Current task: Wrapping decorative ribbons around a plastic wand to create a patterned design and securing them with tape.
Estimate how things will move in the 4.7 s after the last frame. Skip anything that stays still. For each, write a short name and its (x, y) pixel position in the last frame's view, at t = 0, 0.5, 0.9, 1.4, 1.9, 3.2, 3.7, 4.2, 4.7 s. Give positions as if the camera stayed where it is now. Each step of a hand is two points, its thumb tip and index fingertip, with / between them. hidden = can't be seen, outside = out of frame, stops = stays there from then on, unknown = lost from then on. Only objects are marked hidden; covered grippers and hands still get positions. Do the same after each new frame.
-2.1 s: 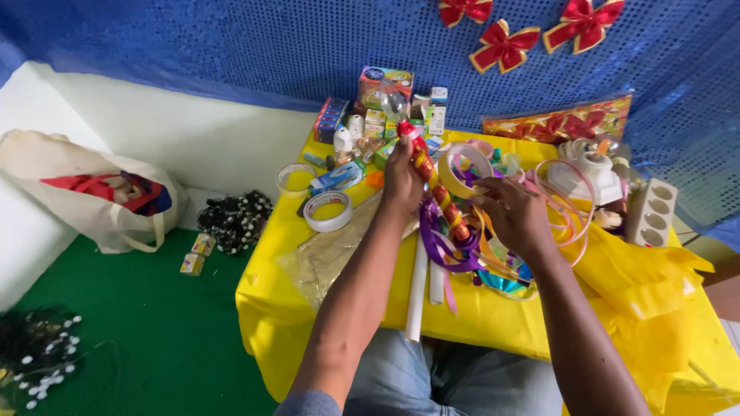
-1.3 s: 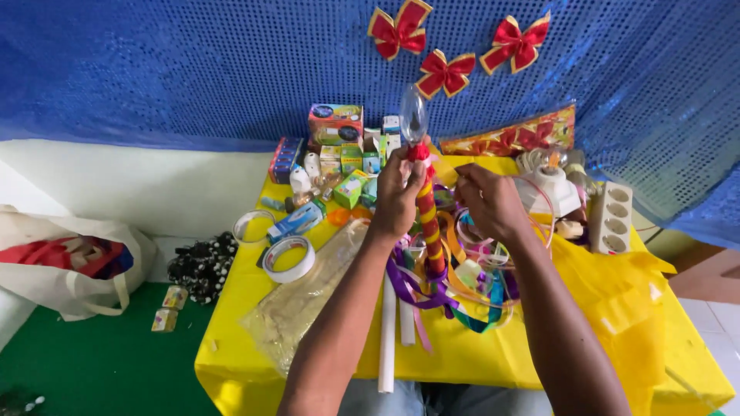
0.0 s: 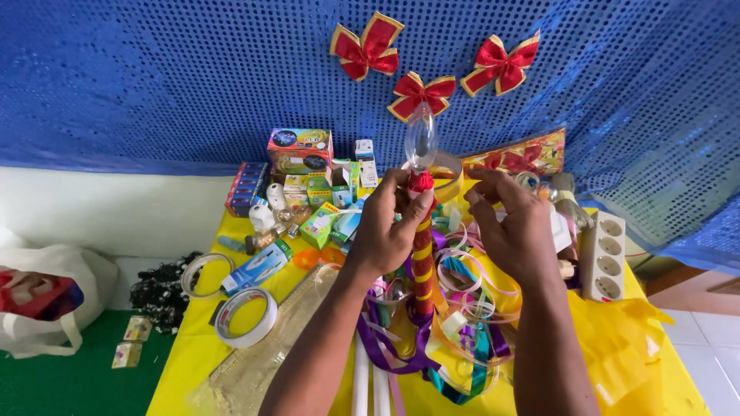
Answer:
yellow tape roll: (437, 179) (437, 168) (473, 171) (462, 180) (449, 181) (436, 183) (433, 180) (445, 176) (445, 179)
left hand: (428, 193)/(422, 193) (428, 201)/(425, 197) (439, 204)/(437, 199) (437, 197)/(438, 194) (420, 191)/(430, 185) (410, 185)/(422, 174) (408, 187)/(421, 179) (422, 186)/(437, 181) (433, 193)/(444, 187)
right hand: (479, 198)/(469, 175) (467, 192)/(477, 160) (487, 187)/(506, 155) (477, 187)/(483, 155) (456, 211)/(457, 161) (449, 197)/(449, 200) (441, 203)/(452, 188) (446, 201)/(449, 193) (454, 199)/(453, 196)

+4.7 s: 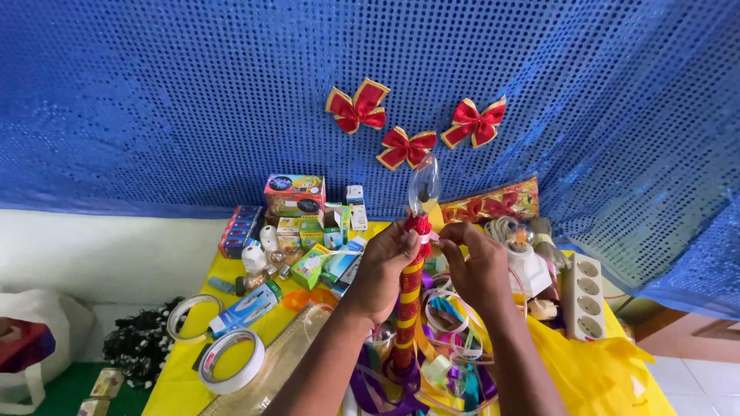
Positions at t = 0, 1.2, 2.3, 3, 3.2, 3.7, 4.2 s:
red and gold wand with clear bulb tip: (413, 272) (412, 267) (408, 263) stops
yellow tape roll: (431, 220) (430, 224) (434, 234) (430, 238) stops
left hand: (420, 232)/(431, 227) (418, 232)/(426, 231) (407, 230)/(421, 227) (408, 226)/(429, 220) (401, 229)/(418, 224) (415, 226)/(430, 215) (409, 226)/(423, 222)
right hand: (441, 239)/(439, 236) (442, 238)/(438, 236) (453, 236)/(449, 229) (448, 249)/(443, 244) (449, 249)/(446, 236) (426, 252)/(432, 244) (430, 252)/(441, 242)

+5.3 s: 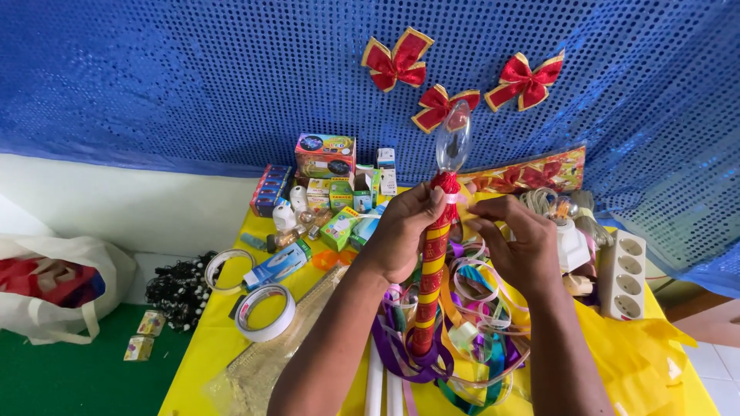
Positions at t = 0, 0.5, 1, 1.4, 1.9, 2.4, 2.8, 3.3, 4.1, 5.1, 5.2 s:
yellow tape roll: (465, 206) (465, 209) (468, 216) (474, 218) (464, 213) (469, 217) (467, 224) (455, 217) stops
left hand: (449, 186)/(463, 186) (446, 197)/(455, 197) (447, 201)/(455, 200) (453, 203)/(461, 205) (440, 193)/(448, 195) (454, 203)/(460, 203) (461, 205)/(463, 204) (441, 187)/(446, 192) (446, 192)/(451, 203) stops
right hand: (473, 220)/(473, 207) (473, 216)/(471, 217) (484, 217)/(475, 212) (489, 214)/(481, 214) (492, 211)/(483, 206) (487, 218)/(477, 217) (482, 219)/(479, 217) (477, 220)/(474, 217) (468, 216)/(469, 222) (462, 218)/(460, 222) (463, 218)/(460, 223)

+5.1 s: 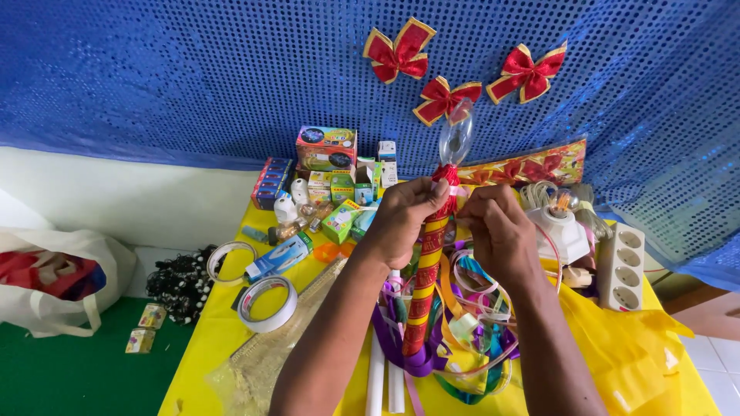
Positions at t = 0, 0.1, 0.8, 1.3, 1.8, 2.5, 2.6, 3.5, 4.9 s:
red and gold wand with clear bulb tip: (435, 228) (434, 228) (432, 224) (430, 222) (423, 219) (400, 219) (390, 215) (376, 292) (385, 336)
yellow tape roll: (461, 210) (460, 210) (458, 211) (454, 208) (466, 188) (485, 229) (490, 240) (477, 288) (446, 314)
left hand: (445, 184)/(448, 195) (443, 183)/(449, 197) (438, 184)/(443, 193) (436, 182)/(442, 189) (434, 181)/(440, 186) (396, 168)/(404, 175) (381, 167)/(392, 174) (348, 260)/(349, 268) (444, 327)/(441, 291)
right hand: (463, 210)/(462, 214) (465, 210)/(462, 215) (469, 210)/(468, 201) (468, 206)/(461, 215) (475, 201)/(488, 181) (488, 245)/(503, 207) (499, 252)/(513, 212) (485, 295)/(490, 268) (470, 330)/(475, 306)

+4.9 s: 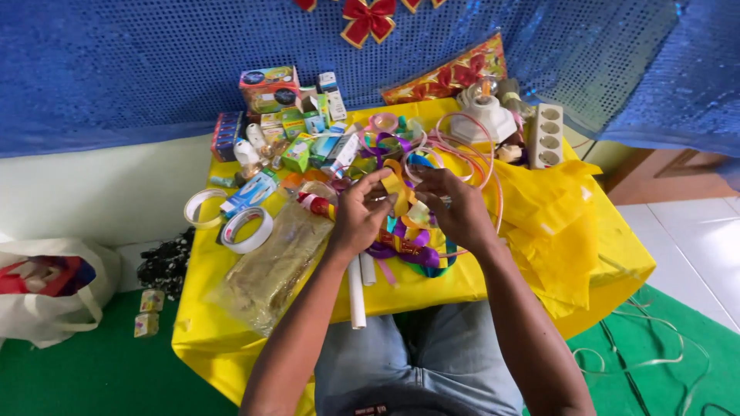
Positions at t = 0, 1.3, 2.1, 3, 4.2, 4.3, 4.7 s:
yellow tape roll: (395, 188) (379, 196) (394, 196) stops
loose yellow plastic sheet: (550, 229) (533, 191) (537, 227) stops
thin metal cutter blade: (609, 261) (609, 261) (581, 230) hidden (355, 205) (357, 205) (369, 207)
left hand: (396, 199)/(390, 173) (375, 198)/(372, 180) (396, 204)/(398, 183) (397, 192)/(399, 173) (404, 206)/(403, 192) (407, 207)/(405, 196) (405, 209)/(405, 198)
right hand: (417, 196)/(417, 174) (509, 230)/(523, 203) (588, 237)/(590, 235) (597, 239)/(599, 235) (420, 203)/(418, 203) (418, 206)/(416, 203) (420, 212)/(415, 208)

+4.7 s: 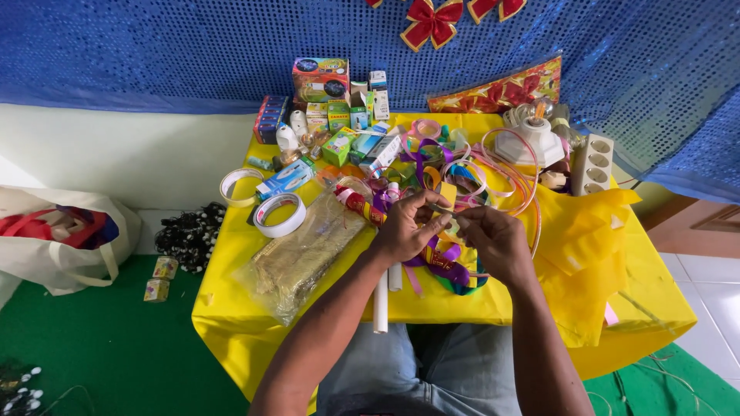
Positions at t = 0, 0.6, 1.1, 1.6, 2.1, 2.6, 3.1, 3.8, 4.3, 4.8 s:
thin metal cutter blade: (446, 210) (443, 215) (449, 218) (447, 220) (448, 219) (451, 220) (454, 216) (458, 196) (459, 190) (452, 195)
left hand: (449, 218)/(450, 207) (447, 212)/(450, 189) (448, 208)/(449, 211) (446, 203)/(440, 198) (446, 208)/(440, 198) (452, 214)/(444, 181) (447, 214)/(426, 165) (447, 214)/(443, 180) (447, 219)/(431, 164) (447, 226)/(431, 165)
right hand: (462, 223)/(457, 219) (459, 229)/(452, 218) (460, 227)/(451, 218) (454, 231)/(445, 222) (454, 227)/(448, 220) (457, 226)/(452, 219) (455, 220)/(453, 211) (473, 210)/(470, 208) (471, 195)/(472, 190) (445, 209)/(453, 199)

